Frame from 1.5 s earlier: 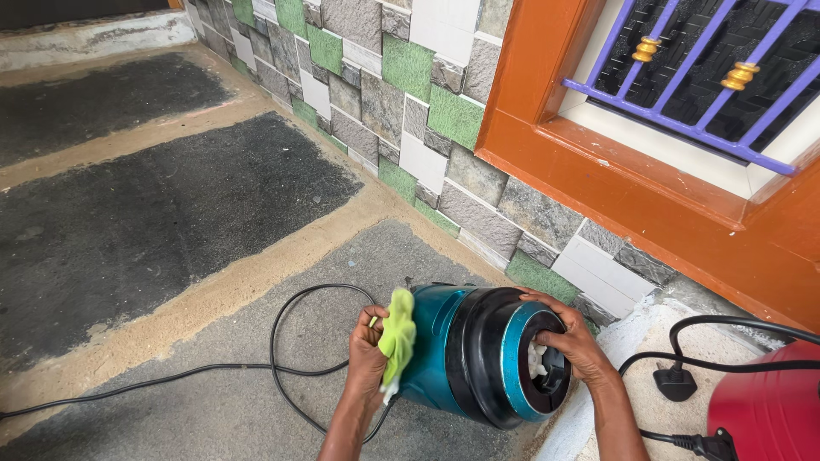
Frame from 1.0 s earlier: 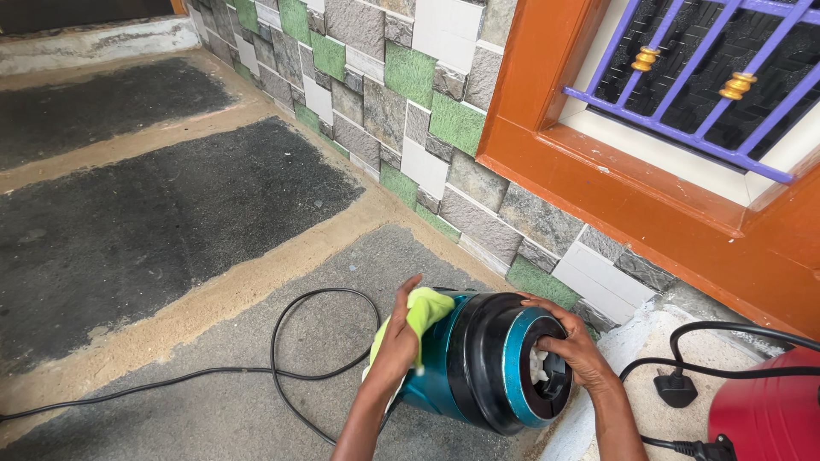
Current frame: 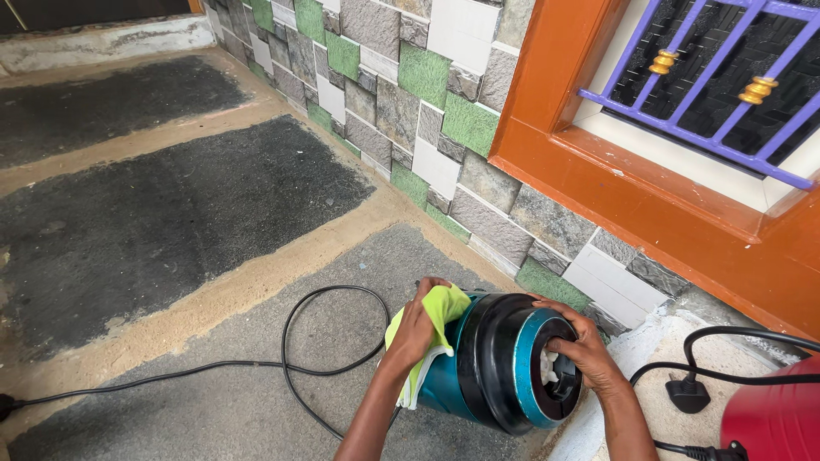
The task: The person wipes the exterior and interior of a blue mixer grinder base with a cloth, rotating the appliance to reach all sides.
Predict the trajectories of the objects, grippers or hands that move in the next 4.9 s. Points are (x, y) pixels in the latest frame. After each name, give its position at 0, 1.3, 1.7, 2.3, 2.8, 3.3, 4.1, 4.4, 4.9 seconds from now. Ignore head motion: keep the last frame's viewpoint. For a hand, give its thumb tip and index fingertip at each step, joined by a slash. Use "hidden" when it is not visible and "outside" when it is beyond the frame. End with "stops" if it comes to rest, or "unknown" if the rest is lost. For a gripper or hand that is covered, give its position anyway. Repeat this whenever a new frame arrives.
lime green cloth: (427, 329) (422, 355) (429, 343) (430, 345) (432, 357) (451, 335) (415, 341) (409, 351) (400, 374)
left hand: (439, 292)/(447, 291) (429, 361)/(441, 303) (450, 321)/(468, 270) (477, 360)/(484, 300) (488, 355)/(492, 300) (493, 294)/(495, 282) (447, 286)/(451, 282) (430, 290)/(437, 280) (394, 331)/(401, 308)

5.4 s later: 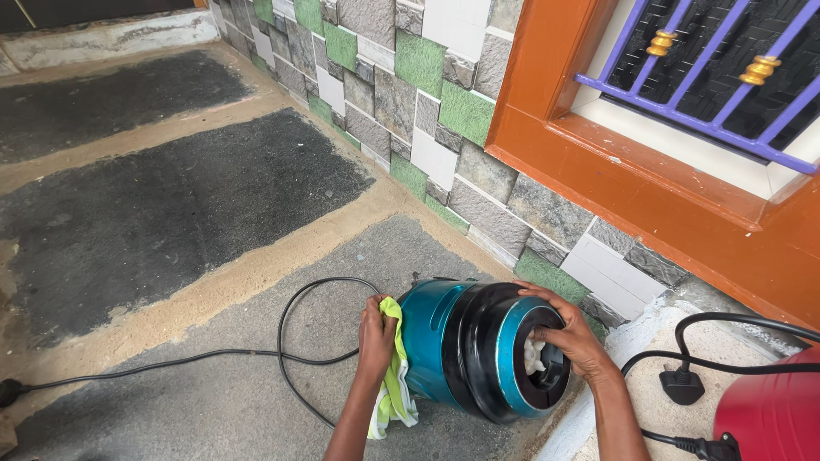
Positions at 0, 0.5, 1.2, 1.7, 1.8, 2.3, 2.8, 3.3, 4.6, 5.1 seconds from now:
blue and black mixer grinder base: (482, 350) (481, 355) (480, 359) (489, 355) (478, 348) (433, 323) (412, 328) (411, 324) (415, 323) (409, 325)
lime green cloth: (393, 366) (388, 337) (448, 286) (492, 276) (498, 272) (530, 271) (498, 333) (475, 331) (473, 339) (460, 357)
left hand: (392, 311)/(387, 297) (413, 320)/(430, 291) (556, 292)/(573, 257) (504, 339)/(485, 257) (492, 329)/(468, 253) (405, 296)/(407, 245) (373, 304)/(387, 259) (371, 279)/(388, 247) (385, 276)/(411, 245) (381, 281)/(409, 245)
right hand: (524, 340)/(520, 296) (515, 351)/(509, 303) (505, 339)/(506, 316) (513, 311)/(510, 288) (521, 303)/(512, 286) (566, 282)/(571, 263) (511, 302)/(514, 277) (470, 321)/(469, 306) (480, 325)/(468, 298) (462, 329)/(456, 312)

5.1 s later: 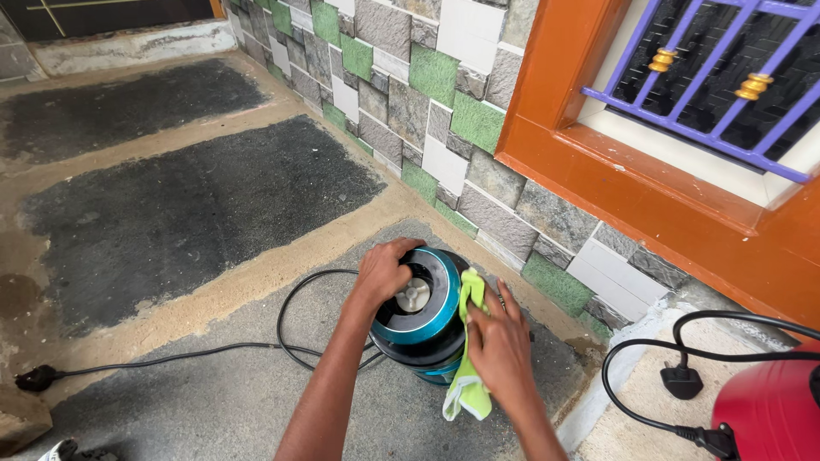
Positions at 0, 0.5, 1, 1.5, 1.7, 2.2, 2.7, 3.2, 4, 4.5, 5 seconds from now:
blue and black mixer grinder base: (423, 318) (432, 317) (449, 316) (481, 321) (481, 326) (479, 323) (483, 318) (476, 318) (479, 316) (468, 316) (472, 315)
lime green cloth: (470, 348) (479, 336) (494, 341) (525, 349) (524, 353) (522, 347) (494, 352) (509, 359) (476, 350) (500, 363) (488, 345)
left hand: (397, 276)/(423, 244) (419, 264)/(427, 241) (462, 258)/(460, 238) (519, 268)/(505, 250) (518, 268)/(505, 251) (513, 283)/(515, 263) (509, 274)/(513, 249) (508, 272)/(511, 251) (502, 257)/(501, 256) (490, 249)/(503, 250) (487, 238)/(506, 246)
right hand: (473, 322)/(467, 306) (476, 275)/(473, 277) (502, 274)/(499, 272) (542, 294)/(539, 287) (539, 292)/(537, 285) (537, 288)/(535, 280) (457, 357)/(492, 335) (545, 302)/(547, 297) (443, 346)/(483, 337) (526, 304)/(537, 295) (458, 357)/(488, 339)

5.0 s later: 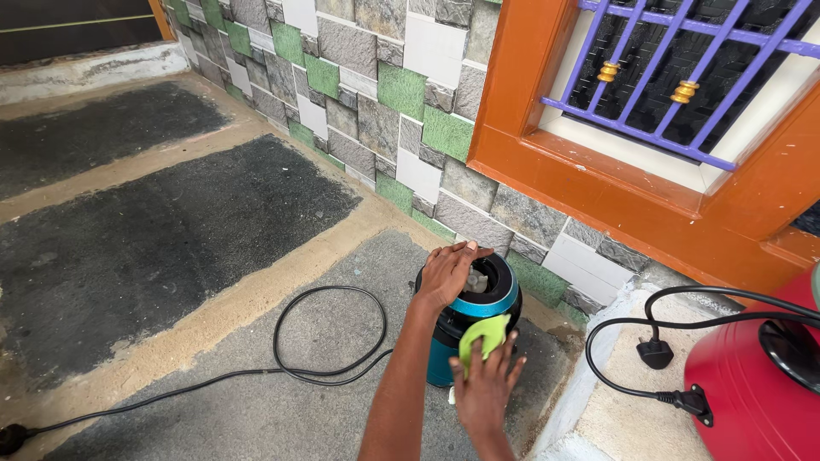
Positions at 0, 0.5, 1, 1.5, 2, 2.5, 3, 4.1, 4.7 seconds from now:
lime green cloth: (482, 343) (461, 333) (440, 353) (447, 350) (444, 343) (353, 328) (431, 346) (400, 335) (399, 311)
left hand: (475, 245)/(490, 251) (469, 237)/(486, 243) (475, 239)/(479, 249) (404, 275)/(423, 263) (412, 325)/(417, 331) (402, 327)/(400, 318) (465, 320)/(441, 292) (438, 260)/(429, 263) (414, 271)/(421, 265)
right hand: (456, 358)/(481, 337) (434, 360)/(453, 336) (429, 345)/(425, 313) (452, 303)/(452, 303) (461, 292)/(456, 297) (462, 281)/(454, 281) (478, 260)/(475, 263) (457, 259)/(463, 244) (456, 254)/(461, 242)

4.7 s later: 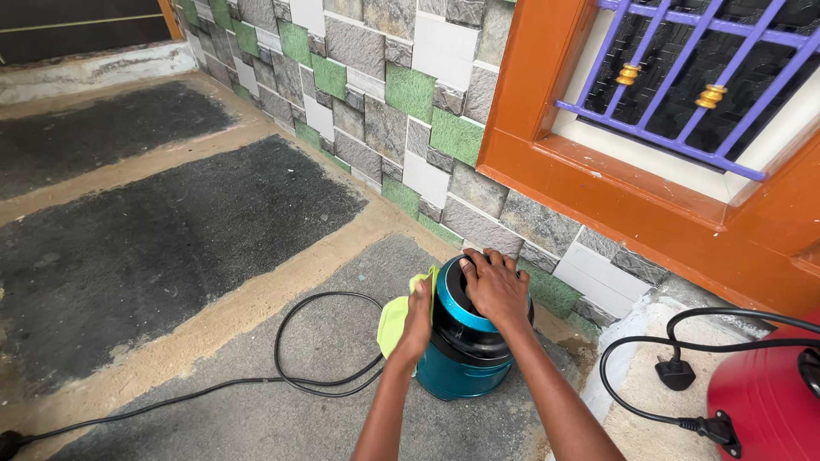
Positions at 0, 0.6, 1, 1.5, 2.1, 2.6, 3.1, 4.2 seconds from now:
lime green cloth: (402, 321) (436, 379) (438, 379) (437, 373) (437, 374) (425, 358) (405, 343) (423, 343)
left hand: (419, 280)/(427, 273) (503, 365)/(466, 338) (503, 357)/(459, 333) (506, 346)/(457, 328) (505, 346)/(458, 327) (466, 319)/(433, 305) (415, 270)/(424, 261) (451, 347)/(440, 316)

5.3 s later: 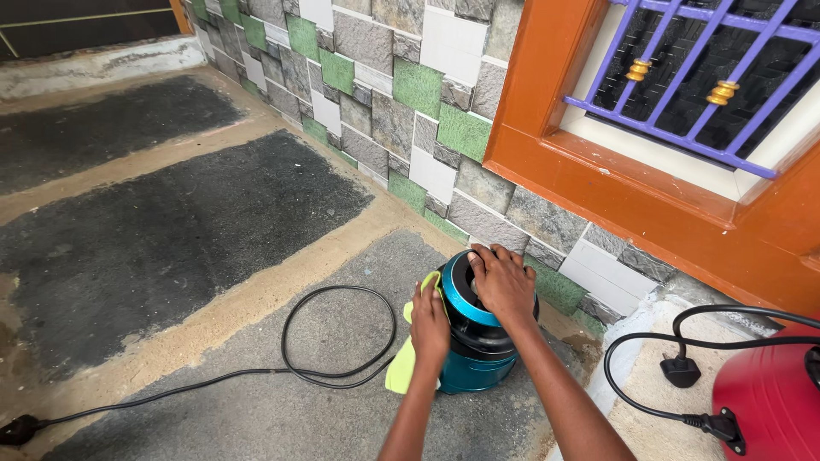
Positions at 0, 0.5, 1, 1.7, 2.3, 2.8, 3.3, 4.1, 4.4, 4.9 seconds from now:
lime green cloth: (409, 347) (436, 368) (424, 349) (401, 352) (457, 400) (430, 358) (427, 360) (475, 391) (441, 392) (479, 368)
left hand: (435, 292)/(434, 274) (476, 337)/(446, 315) (436, 288)/(433, 273) (422, 283)/(425, 274) (522, 386)/(482, 362) (468, 307)/(434, 288) (485, 319)/(442, 299) (501, 378)/(483, 344) (472, 358)/(465, 325) (486, 332)/(494, 317)
right hand: (472, 256)/(476, 245) (473, 255)/(476, 244) (474, 256)/(478, 244) (472, 255)/(475, 244) (476, 253)/(479, 243) (475, 255)/(478, 245) (476, 253)/(478, 245) (476, 254)/(479, 248) (478, 253)/(479, 248) (499, 252)/(487, 252)

